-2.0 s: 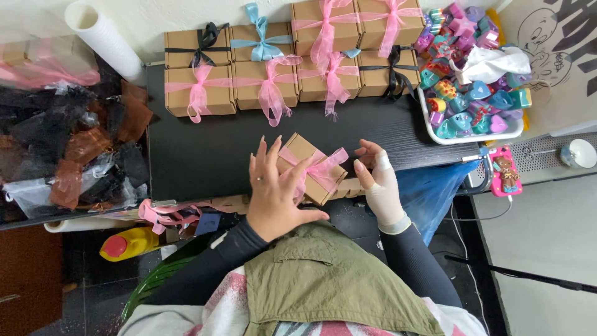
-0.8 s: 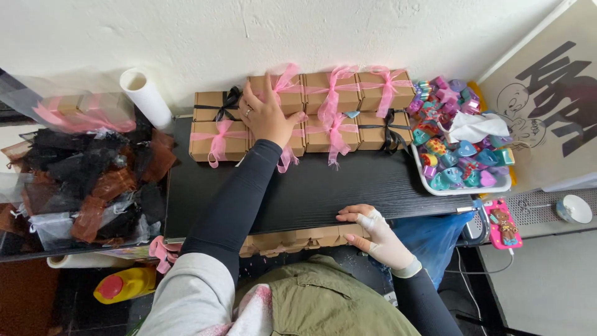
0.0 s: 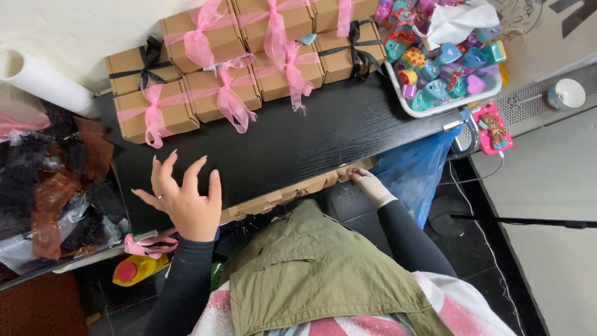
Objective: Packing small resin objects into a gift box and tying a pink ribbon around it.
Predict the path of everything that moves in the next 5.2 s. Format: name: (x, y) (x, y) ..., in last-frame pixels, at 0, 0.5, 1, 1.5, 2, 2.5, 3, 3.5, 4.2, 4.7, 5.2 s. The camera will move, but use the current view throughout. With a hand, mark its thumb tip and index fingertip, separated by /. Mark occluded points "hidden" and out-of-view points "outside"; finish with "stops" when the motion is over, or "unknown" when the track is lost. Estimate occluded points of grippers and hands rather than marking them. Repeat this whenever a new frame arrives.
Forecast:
open cardboard box: hidden (349, 168) (366, 181) (365, 191) (264, 118) (258, 111) stops
blue plastic bag: (415, 173) (415, 173) (415, 173) (415, 173) (408, 180) (400, 176) (410, 166) (412, 163) (419, 165) (413, 166) (408, 165)
clump of shredded paper filler: hidden hidden hidden hidden hidden hidden hidden (356, 181) (395, 169) (391, 182) (417, 178)
left hand: (216, 173)/(205, 163) (214, 174)/(209, 166) (253, 182)/(253, 179) (334, 215)/(344, 204) (245, 146)/(247, 131) (336, 220)/(340, 214) (351, 194)/(349, 192) (351, 191)/(352, 180) (358, 190)/(354, 189) (354, 193)/(344, 193) (349, 194)/(345, 185)
right hand: (349, 174)/(345, 172) (334, 168)/(331, 169) (382, 187)/(367, 184) (438, 223)/(395, 230) (413, 181)/(440, 174) (373, 183)/(366, 185) (357, 187)/(356, 178) (367, 187)/(361, 176) (393, 171)/(390, 162) (389, 189)/(387, 180) (423, 187)/(413, 170)

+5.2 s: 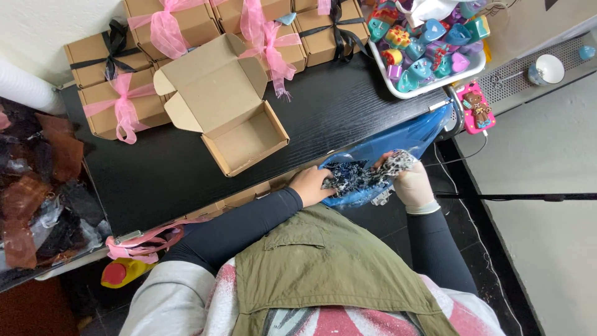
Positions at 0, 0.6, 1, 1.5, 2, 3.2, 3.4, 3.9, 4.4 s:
open cardboard box: (233, 116) (233, 116) (233, 116) (233, 116) (233, 116) (233, 116) (233, 116) (233, 116) (241, 126)
blue plastic bag: (387, 152) (393, 148) (393, 148) (390, 155) (385, 150) (357, 179) stops
clump of shredded paper filler: (394, 164) (371, 168) (374, 168) (455, 146) (402, 156) (271, 176) (267, 160) (248, 154) (224, 148)
left hand: (332, 187)/(328, 180) (341, 184)/(342, 179) (344, 182)/(340, 181) (339, 190)/(340, 190) (337, 190)/(336, 176) (287, 161)/(303, 139) (265, 159)/(280, 148) (249, 155)/(271, 132) (226, 140)/(226, 124)
right hand: (400, 172)/(389, 156) (378, 172)/(380, 154) (373, 172)/(377, 162) (451, 136)/(447, 137) (402, 158)/(392, 155) (263, 204)/(243, 182) (270, 160)/(252, 146) (232, 198)/(207, 166) (266, 199)/(266, 160)

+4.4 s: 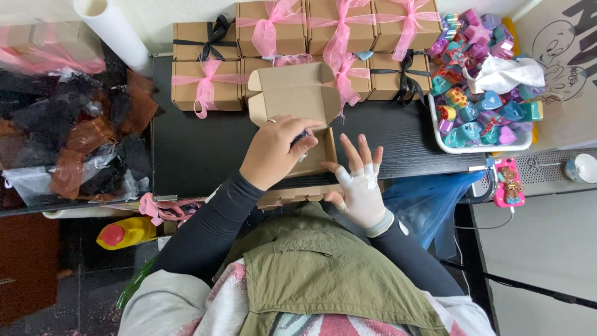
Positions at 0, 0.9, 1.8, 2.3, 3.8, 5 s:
open cardboard box: (298, 128) (314, 131) stops
clump of shredded paper filler: (303, 140) (305, 157) (311, 156) (310, 156) (319, 149) (319, 149)
white wiping cloth: (508, 73) (508, 73) (508, 73) (508, 73) (507, 69) (456, 149)
left hand: (314, 133)/(312, 120) (301, 187)/(281, 169) (299, 187)/(284, 168) (304, 185)/(287, 166) (309, 176)/(309, 168) (317, 180)/(315, 157)
right hand: (322, 197)/(325, 164) (307, 182)/(318, 152) (322, 192)/(332, 156) (316, 197)/(326, 160) (488, 92)/(516, 71) (460, 121)/(489, 132)

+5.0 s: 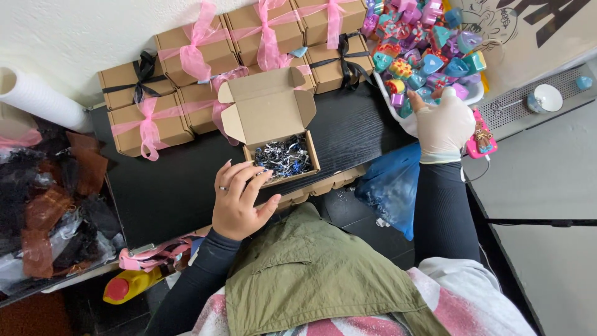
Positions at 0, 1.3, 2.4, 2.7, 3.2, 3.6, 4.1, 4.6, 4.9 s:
white wiping cloth: (412, 123) (332, 174) (276, 241) (290, 180) (292, 206) (305, 223) (384, 167) (399, 138) (398, 142)
light blue resin heart: hidden (310, 209) (274, 194) (301, 212) (309, 216) (296, 214) (228, 189) (221, 191) (214, 189)
teal resin heart: hidden (392, 120) (392, 120) (392, 120) (392, 120) (392, 120) (392, 120) (401, 116) (407, 117)
left hand: (278, 194)/(268, 172) (302, 217)/(314, 192) (286, 211)/(275, 171) (310, 223)/(307, 195) (313, 241)/(319, 202) (309, 227)/(307, 187) (248, 200)/(234, 173) (236, 197)/(222, 180) (228, 197)/(216, 177)
right hand: (407, 96)/(437, 99) (330, 200)/(345, 153) (286, 244)/(283, 233) (334, 176)/(297, 165) (323, 206)/(300, 203) (311, 198)/(297, 203) (382, 134)/(387, 157) (401, 108)/(409, 104) (399, 113)/(405, 111)

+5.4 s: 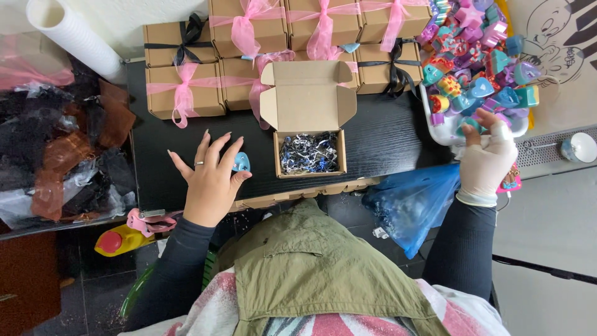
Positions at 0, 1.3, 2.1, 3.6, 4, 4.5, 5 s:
white wiping cloth: (459, 152) (303, 191) (318, 206) (330, 210) (434, 166) hidden hidden
teal resin heart: (469, 126) (315, 204) hidden (313, 203) (234, 184) (236, 176) (239, 163)
left hand: (252, 173)/(240, 143) (305, 203)/(312, 176) (321, 215)/(318, 168) (324, 212)/(326, 186) (252, 191)/(229, 165) (246, 179)/(220, 158) (253, 173)/(215, 145)
right hand: (461, 127)/(472, 115) (328, 203)/(308, 183) (332, 202)/(322, 191) (327, 193)/(315, 189) (436, 142)/(430, 151) (484, 120)/(518, 114) (483, 120)/(503, 119)

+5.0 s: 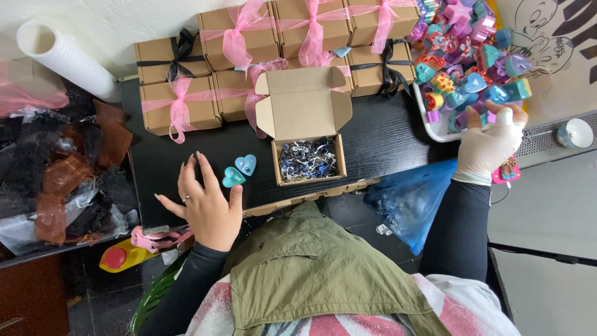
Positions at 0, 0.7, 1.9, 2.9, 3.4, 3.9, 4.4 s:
white wiping cloth: hidden (434, 170) (299, 204) (299, 226) (474, 83) (460, 75) (460, 84)
red and purple dotted resin piece: (478, 117) (424, 148) (298, 217) (264, 197) (196, 197) (207, 185) (212, 170)
left hand: (240, 181)/(201, 156) (256, 193)/(245, 165) (298, 236)/(290, 163) (278, 209)/(266, 170) (217, 204)/(185, 177) (225, 194)/(197, 175) (228, 179)/(202, 165)
right hand: (468, 113)/(487, 111) (431, 150)/(441, 132) (308, 221)/(297, 187) (314, 213)/(298, 195) (469, 81)/(478, 84) (443, 102)/(474, 82) (356, 151)/(367, 135)

